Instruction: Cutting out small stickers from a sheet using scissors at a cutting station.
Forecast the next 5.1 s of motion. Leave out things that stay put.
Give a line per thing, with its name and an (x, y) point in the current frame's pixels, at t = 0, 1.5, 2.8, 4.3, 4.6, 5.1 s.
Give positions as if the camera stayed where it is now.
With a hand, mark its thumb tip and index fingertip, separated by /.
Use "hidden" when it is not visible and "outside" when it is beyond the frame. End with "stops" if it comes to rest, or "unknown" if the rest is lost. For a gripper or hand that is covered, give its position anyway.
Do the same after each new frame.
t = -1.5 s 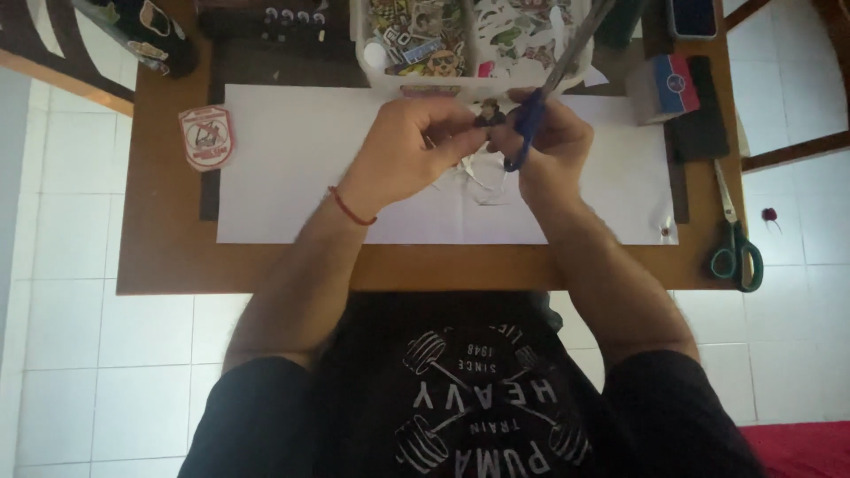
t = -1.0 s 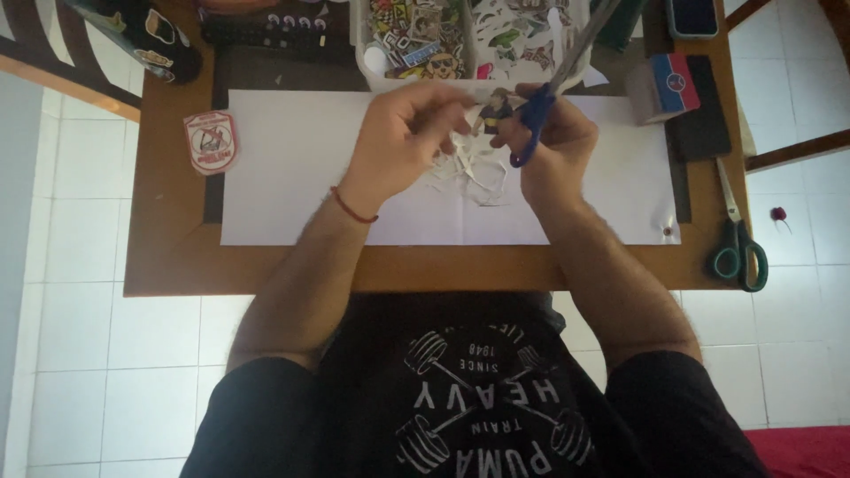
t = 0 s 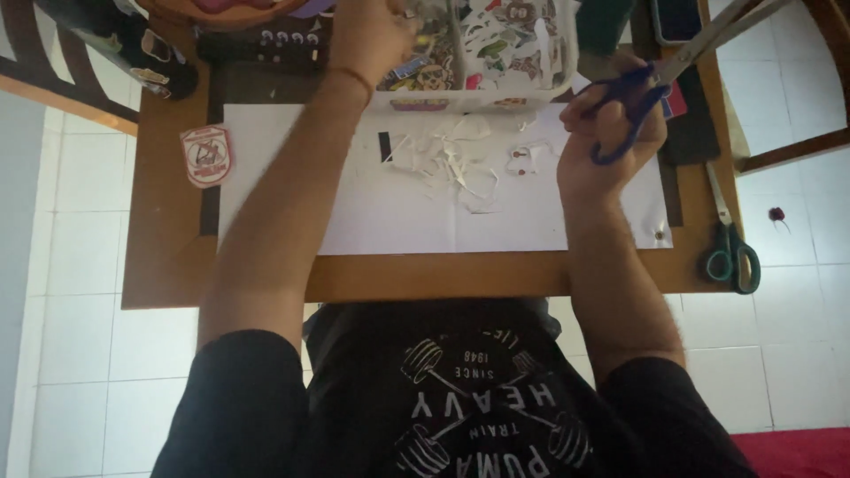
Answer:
blue-handled scissors: (663, 73) (618, 76) (562, 118) (466, 151) (470, 148) (475, 141)
brown cartoon character sticker: hidden (548, 6) (490, 125) (446, 95) (445, 98) (443, 109)
left hand: (420, 22)/(412, 33) (540, 10)/outside (469, 140)/(468, 135) (445, 119)/(443, 135) (450, 122)/(446, 132) (457, 129)/(457, 113)
right hand: (613, 111)/(615, 78) (553, 136)/(562, 90) (525, 193)/(517, 126) (442, 213)/(438, 182) (439, 210)/(433, 181) (444, 206)/(435, 176)

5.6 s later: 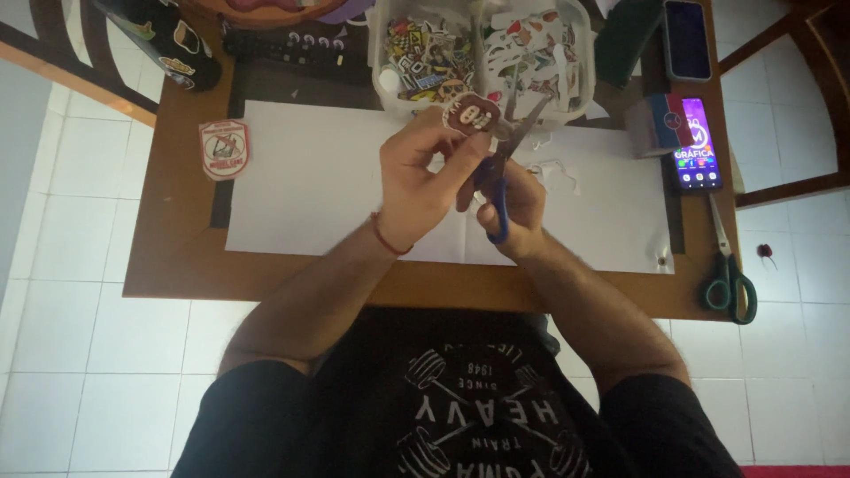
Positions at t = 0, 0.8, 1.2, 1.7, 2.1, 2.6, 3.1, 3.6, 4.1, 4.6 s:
blue-handled scissors: (502, 153) (492, 155) (489, 155) (486, 159) (482, 161) (478, 163) (480, 168) (489, 173) stops
brown cartoon character sticker: (473, 117) (466, 103) (466, 101) (470, 101) (472, 99) (472, 99) (480, 107) (494, 125) stops
left hand: (476, 137)/(480, 134) (471, 129)/(465, 142) (468, 126)/(460, 144) (466, 126)/(464, 134) (462, 124)/(462, 130) (461, 124)/(454, 139) (469, 128)/(458, 147) (485, 141)/(476, 152) stops
right hand: (477, 212)/(470, 189) (465, 209)/(461, 195) (461, 210)/(453, 182) (462, 212)/(449, 180) (461, 214)/(449, 178) (464, 218)/(453, 178) (469, 223)/(454, 204) stops

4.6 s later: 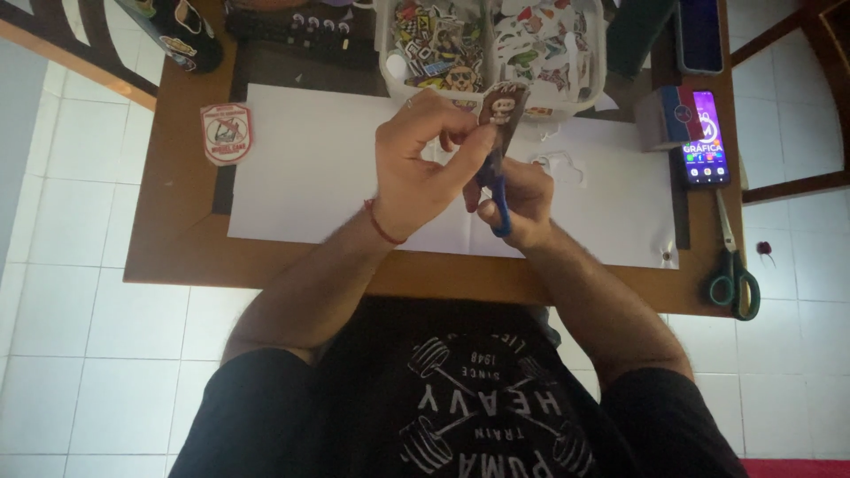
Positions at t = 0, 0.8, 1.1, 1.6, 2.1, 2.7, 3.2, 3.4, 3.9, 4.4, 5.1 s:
blue-handled scissors: (495, 159) (493, 166) (495, 164) (505, 159) (514, 156) (508, 152) (506, 151) (504, 150) (501, 154) stops
brown cartoon character sticker: (502, 108) (493, 116) (498, 123) (494, 123) (501, 134) (494, 127) (488, 120) (488, 114) (484, 107) (481, 104) (487, 112)
left hand: (491, 127)/(481, 138) (484, 121)/(477, 130) (487, 127)/(478, 140) (486, 132)/(480, 142) (503, 140)/(504, 150) (491, 136)/(489, 142) (482, 131)/(479, 139) (477, 127)/(466, 137) (470, 121)/(464, 134) (468, 114)/(465, 132) (478, 115)/(473, 131)
right hand: (472, 206)/(465, 196) (483, 221)/(467, 199) (478, 219)/(463, 198) (482, 215)/(472, 197) (486, 214)/(482, 202) (486, 203)/(475, 195) (483, 201)/(470, 184) (487, 201)/(470, 175) (484, 204)/(468, 163) (476, 202)/(466, 166) (483, 202)/(465, 171)

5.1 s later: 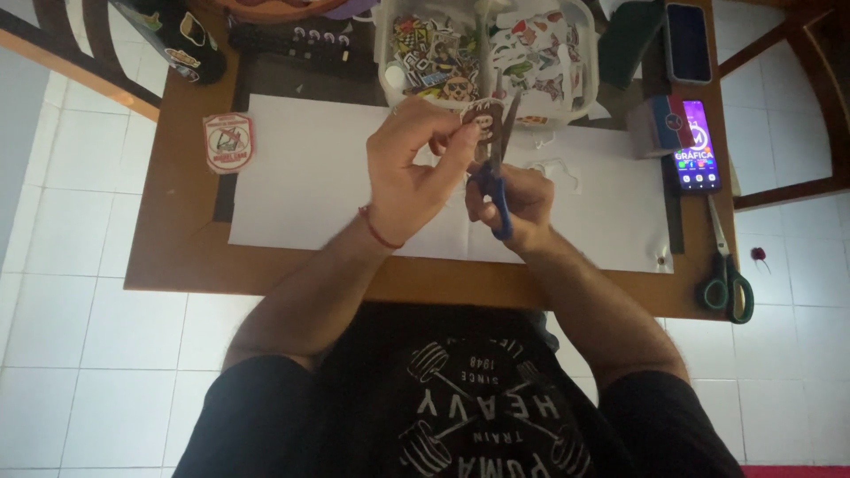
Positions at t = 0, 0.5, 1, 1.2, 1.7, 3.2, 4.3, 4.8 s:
brown cartoon character sticker: (483, 121) (479, 123) (490, 139) (492, 140) (490, 139) (492, 138) (499, 142) (499, 142)
left hand: (474, 123)/(470, 139) (467, 127)/(456, 150) (483, 137)/(468, 160) (484, 139)/(474, 156) (482, 137)/(468, 156) (484, 139)/(471, 158) (487, 147)/(473, 169) (491, 142)/(476, 166)
right hand: (480, 208)/(462, 178) (482, 214)/(467, 175) (501, 221)/(480, 215) (502, 221)/(474, 199) (494, 216)/(481, 211) (494, 212)/(472, 177) (497, 211)/(483, 199) (487, 208)/(485, 202)

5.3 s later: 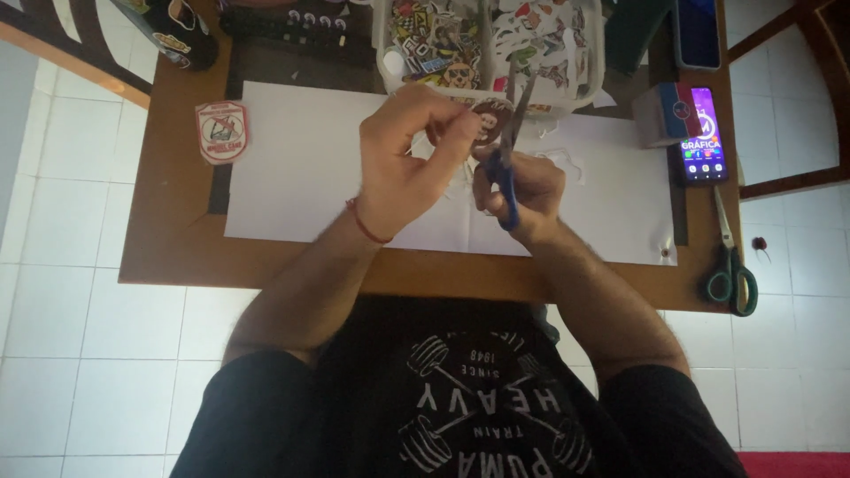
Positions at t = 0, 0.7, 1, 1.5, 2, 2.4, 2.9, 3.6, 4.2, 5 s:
brown cartoon character sticker: (489, 121) (477, 109) (481, 104) (491, 119) (483, 115) (474, 114) (485, 110) (486, 117) (482, 115) (473, 109)
left hand: (473, 119)/(472, 135) (460, 110)/(460, 110) (468, 114)/(474, 113) (487, 122)/(487, 126) (479, 118)/(474, 120) (475, 116)/(466, 130) (478, 117)/(477, 134) (486, 123)/(480, 145) (476, 124)/(467, 140) (472, 115)/(466, 130)

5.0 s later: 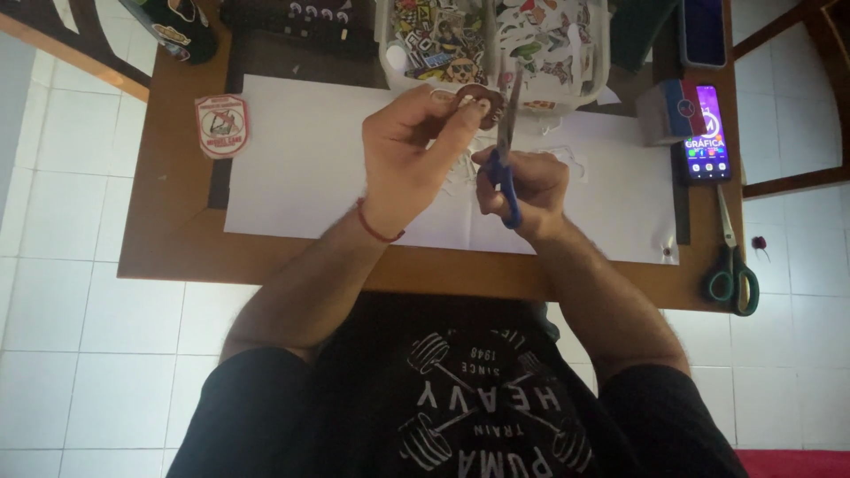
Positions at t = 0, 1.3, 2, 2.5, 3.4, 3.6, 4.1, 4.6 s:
brown cartoon character sticker: (478, 105) (479, 115) (483, 103) (489, 103) (494, 94) (500, 102) (496, 99) (490, 102)
left hand: (478, 110)/(471, 126) (476, 116)/(450, 144) (487, 127)/(484, 121) (487, 122)/(483, 125) (488, 121)/(485, 125) (501, 128)/(501, 133) (494, 124)/(486, 130) (478, 125)/(469, 137)
right hand: (483, 196)/(475, 162) (492, 204)/(476, 166) (489, 195)/(477, 164) (490, 200)/(475, 168) (485, 196)/(474, 178) (492, 199)/(477, 182) (493, 205)/(477, 173) (493, 208)/(471, 172)

